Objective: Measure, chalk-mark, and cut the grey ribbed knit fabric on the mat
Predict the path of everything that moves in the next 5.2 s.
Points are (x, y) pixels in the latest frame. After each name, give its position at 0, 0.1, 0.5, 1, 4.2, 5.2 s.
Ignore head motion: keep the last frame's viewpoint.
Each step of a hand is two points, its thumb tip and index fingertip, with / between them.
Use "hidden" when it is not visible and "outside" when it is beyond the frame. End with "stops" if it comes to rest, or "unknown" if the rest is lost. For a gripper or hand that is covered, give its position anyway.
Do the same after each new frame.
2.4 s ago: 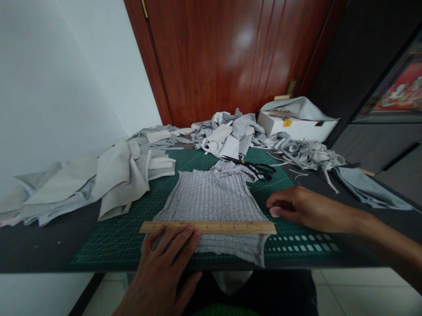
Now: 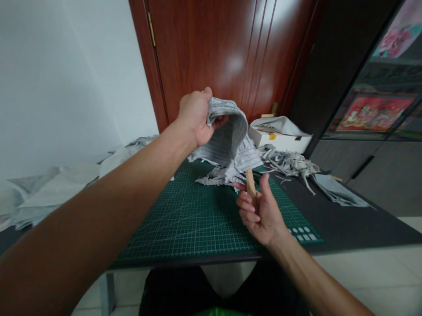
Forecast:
grey ribbed knit fabric piece: (228, 136) (231, 139) (209, 144) (213, 194) (212, 190) (212, 190)
wooden ruler: (251, 183) (254, 178) (264, 118) (247, 172) (218, 228) (216, 228)
left hand: (212, 87)/(212, 94) (211, 89)/(211, 96) (195, 95)/(193, 102) (184, 203)/(180, 197) (200, 239)/(206, 231) (191, 244)/(204, 236)
right hand: (265, 169)/(241, 184) (275, 162)/(248, 182) (243, 137)/(254, 140) (251, 207)/(265, 215) (253, 219)/(252, 222) (252, 226)/(254, 217)

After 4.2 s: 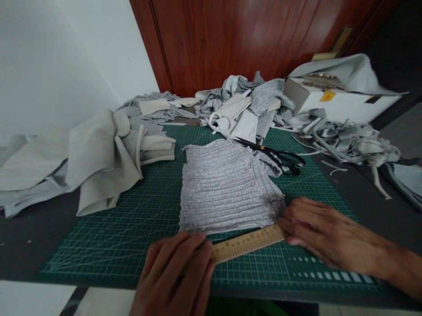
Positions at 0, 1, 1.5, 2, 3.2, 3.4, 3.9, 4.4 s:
wooden ruler: (232, 248) (229, 243) (228, 242) (229, 241) (228, 237) (228, 236) (226, 228) (232, 243)
left hand: (203, 265)/(214, 252) (190, 266)/(210, 250) (217, 271)/(216, 231) (226, 274)/(222, 234) (215, 267)/(218, 231) (209, 259)/(217, 229) (183, 244)/(214, 229) (212, 250)/(231, 237)
right hand: (287, 236)/(282, 236) (282, 243)/(285, 229) (282, 238)/(288, 230) (279, 236)/(287, 228) (278, 233)/(285, 226) (276, 231)/(284, 226) (272, 242)/(282, 236) (222, 197)/(232, 189)

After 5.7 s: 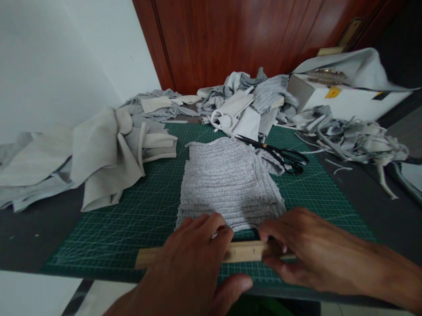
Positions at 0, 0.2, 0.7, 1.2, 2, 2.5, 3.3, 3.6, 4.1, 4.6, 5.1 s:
wooden ruler: (231, 253) (230, 242) (227, 234) (223, 239) (226, 236) (230, 236) (228, 237) stops
pink tailor's chalk: hidden hidden hidden (278, 229) (277, 227) (259, 189) (241, 179) (227, 187) (182, 226) (177, 230) (186, 226)
left hand: (241, 277)/(231, 247) (244, 263)/(227, 254) (229, 246)/(225, 245) (215, 247)/(231, 234) (211, 254)/(226, 242) (217, 267)/(224, 246) (216, 268)/(225, 246) (216, 268)/(224, 245) (222, 272)/(225, 250) (220, 271)/(223, 262) (223, 274)/(225, 254)
right hand: (275, 253)/(276, 257) (270, 244)/(270, 246) (270, 238)/(271, 238) (271, 239)/(266, 236) (268, 238)/(265, 235) (252, 191)/(257, 200) (233, 180)/(243, 186) (222, 189)/(223, 196) (183, 224)/(188, 238) (178, 227)/(184, 236) (189, 224)/(194, 234)

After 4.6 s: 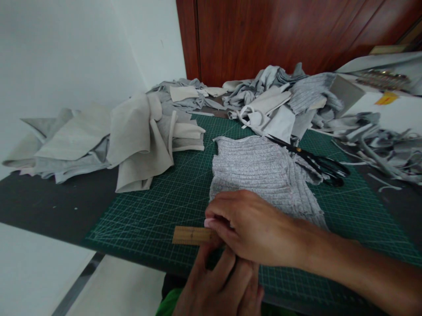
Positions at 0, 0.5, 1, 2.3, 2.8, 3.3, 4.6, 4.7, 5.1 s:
pink tailor's chalk: (209, 223) (218, 221) (222, 220) (282, 229) hidden hidden (300, 203) (299, 201) (301, 199)
left hand: (256, 274)/(256, 264) (257, 277)/(258, 257) (256, 276)/(258, 254) (262, 274)/(260, 244) (261, 273)/(261, 242) (261, 275)/(261, 242) (254, 256)/(259, 235) (271, 268)/(270, 239) (286, 259)/(292, 238)
right hand: (210, 221)/(216, 230) (222, 220)/(226, 231) (227, 218)/(231, 233) (284, 227)/(289, 247) unknown

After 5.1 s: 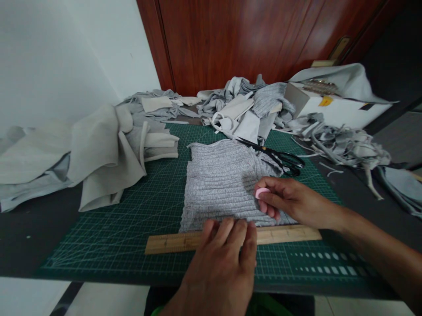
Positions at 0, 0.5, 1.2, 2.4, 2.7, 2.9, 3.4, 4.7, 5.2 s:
wooden ruler: (234, 238) (238, 241) (227, 236) (225, 238) stops
pink tailor's chalk: (262, 193) (260, 190) (255, 183) (255, 184) (254, 185) (254, 186) (251, 192) (184, 231) (208, 231)
left hand: (253, 250)/(257, 229) (253, 251)/(258, 240) (244, 250)/(248, 243) (237, 261)/(239, 241) (235, 267)/(237, 245) (236, 271)/(236, 246) (235, 271)/(234, 246) (234, 273)/(236, 256) (236, 275)/(233, 251)
right hand: (255, 194)/(262, 206) (252, 190)/(262, 204) (248, 187)/(257, 190) (246, 188)/(259, 192) (246, 186)/(259, 193) (246, 185)/(259, 195) (243, 202)/(255, 204) (185, 233)/(196, 240) (213, 234)/(222, 243)

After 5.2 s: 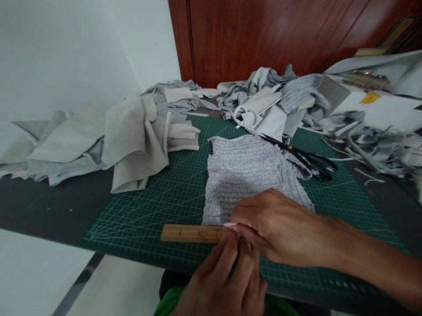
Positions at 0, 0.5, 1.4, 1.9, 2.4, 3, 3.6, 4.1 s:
pink tailor's chalk: (230, 225) (222, 221) (251, 225) (280, 225) (306, 222) (303, 224) (284, 224) (331, 213)
left hand: (259, 273)/(255, 249) (260, 274)/(256, 251) (260, 272)/(257, 244) (259, 269)/(257, 242) (262, 263)/(262, 234) (258, 262)/(260, 234) stops
right hand: (236, 229)/(244, 239) (223, 223)/(232, 232) (255, 226)/(266, 240) (288, 227)/(295, 241) (313, 225)/(318, 237) (305, 226)/(310, 238) (296, 225)/(299, 238) (328, 212)/(338, 224)

